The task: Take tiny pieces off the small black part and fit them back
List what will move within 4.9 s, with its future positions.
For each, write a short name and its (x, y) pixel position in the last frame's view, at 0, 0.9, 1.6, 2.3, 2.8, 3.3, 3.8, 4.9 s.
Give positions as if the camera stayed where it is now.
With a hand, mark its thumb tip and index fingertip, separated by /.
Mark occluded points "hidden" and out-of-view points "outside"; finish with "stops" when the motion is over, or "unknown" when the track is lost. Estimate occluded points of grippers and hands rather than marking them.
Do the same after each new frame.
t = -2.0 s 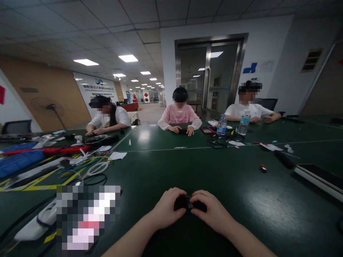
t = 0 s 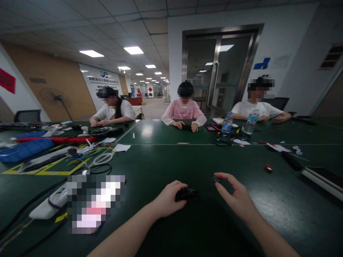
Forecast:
tiny black and silver piece: (217, 179) (215, 182) (204, 189) (191, 197) stops
right hand: (217, 183)/(214, 175) (215, 185)/(212, 179) (204, 192)/(202, 186) (196, 203)/(190, 196) (197, 201)/(190, 192) (198, 199)/(191, 194) (198, 199)/(193, 187) (199, 200)/(193, 187)

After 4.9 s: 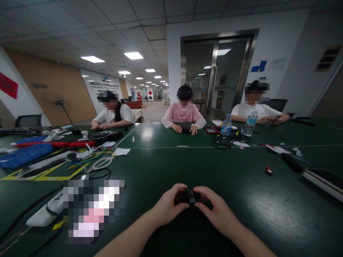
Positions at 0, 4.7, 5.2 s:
left hand: (186, 208)/(188, 188) (191, 207)/(190, 197) (188, 208)/(188, 190)

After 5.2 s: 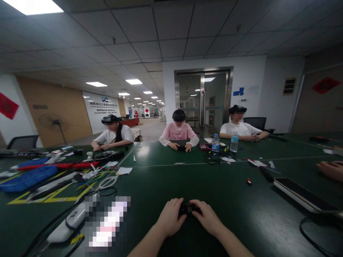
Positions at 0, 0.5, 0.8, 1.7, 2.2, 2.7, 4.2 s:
right hand: (195, 212)/(190, 202) (195, 212)/(190, 202) (196, 213)/(191, 203) (194, 219)/(189, 210) stops

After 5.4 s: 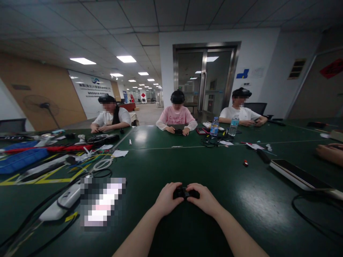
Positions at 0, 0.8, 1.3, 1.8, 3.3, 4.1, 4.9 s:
tiny black and silver piece: (186, 194) (192, 185) (204, 177) (201, 178) (186, 192) stops
right hand: (189, 199)/(186, 192) (193, 188)/(191, 184) (204, 180)/(202, 174) (202, 182)/(200, 176) (191, 196)/(187, 184) (188, 197)/(184, 188) (190, 195)/(186, 183)

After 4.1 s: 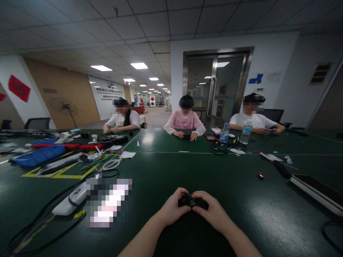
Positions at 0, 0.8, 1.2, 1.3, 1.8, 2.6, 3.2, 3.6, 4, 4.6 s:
tiny black and silver piece: (192, 203) (193, 201) (192, 200) stops
left hand: (189, 210)/(190, 195) (190, 210)/(190, 193) (190, 208)/(190, 193) (191, 206)/(190, 193) (192, 201)/(189, 188) (190, 205)/(189, 189) (192, 208)/(192, 194) stops
right hand: (195, 208)/(191, 197) (197, 205)/(193, 193) (195, 204)/(192, 191) (196, 203)/(193, 190) (193, 200)/(191, 195) (196, 201)/(191, 193) (195, 203)/(190, 198) stops

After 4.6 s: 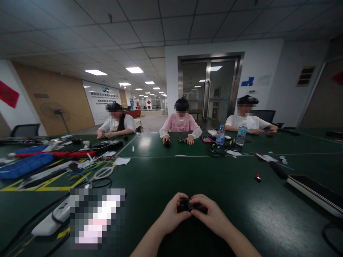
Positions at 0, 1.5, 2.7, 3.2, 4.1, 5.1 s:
tiny black and silver piece: (190, 206) (191, 208) (191, 209) (191, 210) (191, 210) (198, 198)
right hand: (193, 212)/(189, 204) (194, 214)/(190, 207) (194, 215)/(189, 208) (194, 215)/(189, 207) (195, 215)/(190, 208) (198, 202)/(195, 196)

